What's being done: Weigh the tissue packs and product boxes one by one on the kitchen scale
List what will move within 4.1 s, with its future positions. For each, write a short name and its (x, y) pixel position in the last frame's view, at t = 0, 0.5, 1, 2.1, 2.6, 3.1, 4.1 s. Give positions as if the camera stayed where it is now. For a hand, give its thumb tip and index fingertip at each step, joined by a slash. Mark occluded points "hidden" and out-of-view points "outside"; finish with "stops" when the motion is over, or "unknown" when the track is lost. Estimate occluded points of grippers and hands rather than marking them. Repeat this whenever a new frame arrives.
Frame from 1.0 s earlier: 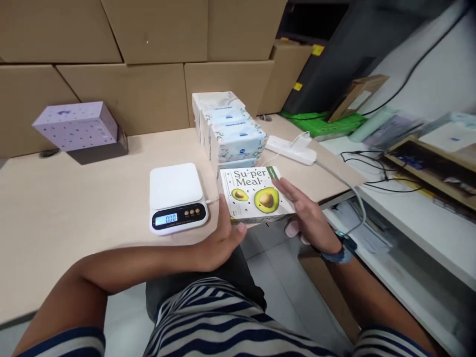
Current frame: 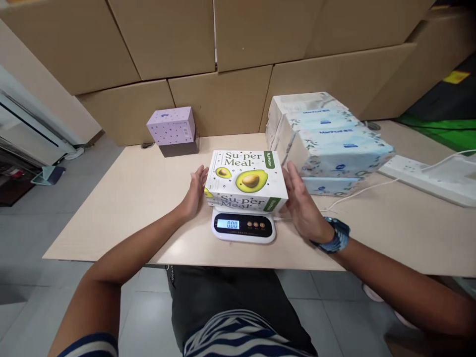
left hand: (189, 163)/(206, 160) (201, 179)/(228, 173) (198, 184)/(216, 172) (192, 183)/(202, 166) (194, 184)/(201, 168) (193, 179)/(201, 169) (192, 124)/(167, 106)
right hand: (291, 183)/(284, 160) (295, 194)/(280, 167) (285, 190)/(271, 165) (296, 189)/(287, 165) (293, 187)/(284, 166) (295, 175)/(279, 172) (297, 160)/(268, 165)

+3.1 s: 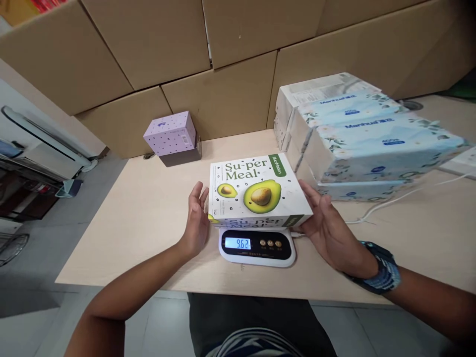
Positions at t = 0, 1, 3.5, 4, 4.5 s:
purple patterned box: (170, 134) (170, 134) (78, 123) (58, 117) (86, 113)
green-label Super Meal avocado box: (257, 189) (257, 189) (256, 202) (202, 163) (173, 141)
left hand: (194, 201)/(204, 183) (191, 134)/(164, 117) (119, 142)/(49, 102) (111, 141)/(15, 101) (136, 146)/(55, 89)
right hand: (318, 188)/(295, 178) (320, 171)/(281, 173) (275, 201)/(279, 207) unknown

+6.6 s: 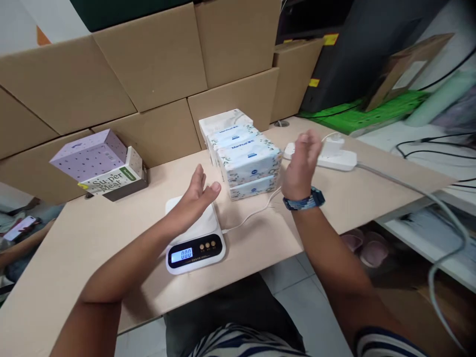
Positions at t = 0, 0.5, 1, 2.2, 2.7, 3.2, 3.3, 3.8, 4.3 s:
blue Manhua tissue pack: (251, 161) (223, 173) (195, 213) (196, 211) (200, 210) (196, 212) (195, 213) (195, 212) (172, 218)
left hand: (220, 182)/(196, 163) (164, 237)/(181, 171) (144, 229)/(163, 199) (154, 219)/(168, 201) unknown
right hand: (303, 134)/(299, 130) (267, 193)/(254, 148) (226, 199)/(218, 197) (226, 208)/(221, 211) (223, 208)/(223, 214) (224, 205)/(224, 211) (224, 204)/(223, 211) (225, 203)/(226, 214) (188, 235)/(184, 195)

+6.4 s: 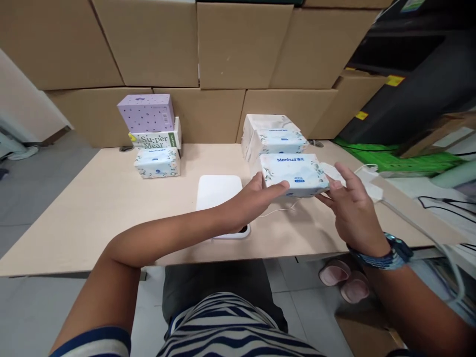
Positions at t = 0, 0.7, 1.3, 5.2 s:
blue Manhua tissue pack: (293, 175) (219, 181) (152, 146) (152, 146)
blue Manhua tissue pack: (279, 140) (279, 140) (279, 140) (288, 121)
right hand: (328, 180)/(333, 162) (250, 178)/(244, 173) (261, 178)/(256, 171) (351, 154)/(303, 137)

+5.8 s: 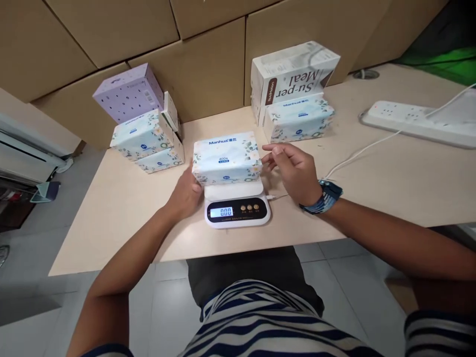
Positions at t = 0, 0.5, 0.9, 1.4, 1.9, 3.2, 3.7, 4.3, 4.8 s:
blue Manhua tissue pack: (227, 159) (232, 158) (231, 160) (232, 160) (223, 169) (163, 176) (161, 170) stops
blue Manhua tissue pack: (299, 118) (299, 118) (299, 118) (299, 118) (299, 118) (299, 118) (299, 118) (231, 154) (231, 158)
left hand: (196, 189)/(209, 153) (199, 191)/(214, 161) (185, 175)/(188, 157) (180, 175)/(183, 161) (194, 205)/(184, 165) (158, 189)/(159, 175) (258, 126)/(241, 118) (175, 167)/(197, 158) (184, 169)/(202, 176)
right hand: (271, 146)/(259, 150) (268, 153)/(258, 149) (286, 146)/(258, 150) (292, 140)/(272, 137) (269, 189)/(266, 136) (180, 182)/(163, 173) (336, 96)/(344, 78) (265, 183)/(258, 147) (272, 153)/(257, 154)

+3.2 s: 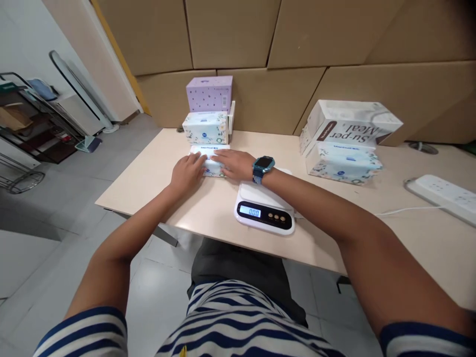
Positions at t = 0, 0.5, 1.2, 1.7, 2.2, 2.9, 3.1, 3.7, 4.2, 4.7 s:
blue Manhua tissue pack: (344, 163) (344, 163) (285, 162) (280, 166) stops
left hand: (203, 169)/(207, 159) (319, 148)/(300, 138) (251, 151)/(255, 154) (244, 159)/(248, 171) (247, 164)/(247, 172) (249, 170)/(248, 169) (253, 180)/(243, 165) (263, 191)/(253, 166) (267, 189)/(255, 164) (253, 204)/(250, 160)
right hand: (223, 170)/(211, 158) (399, 148)/(413, 136) (310, 193)/(309, 165) (323, 172)/(300, 172) unknown

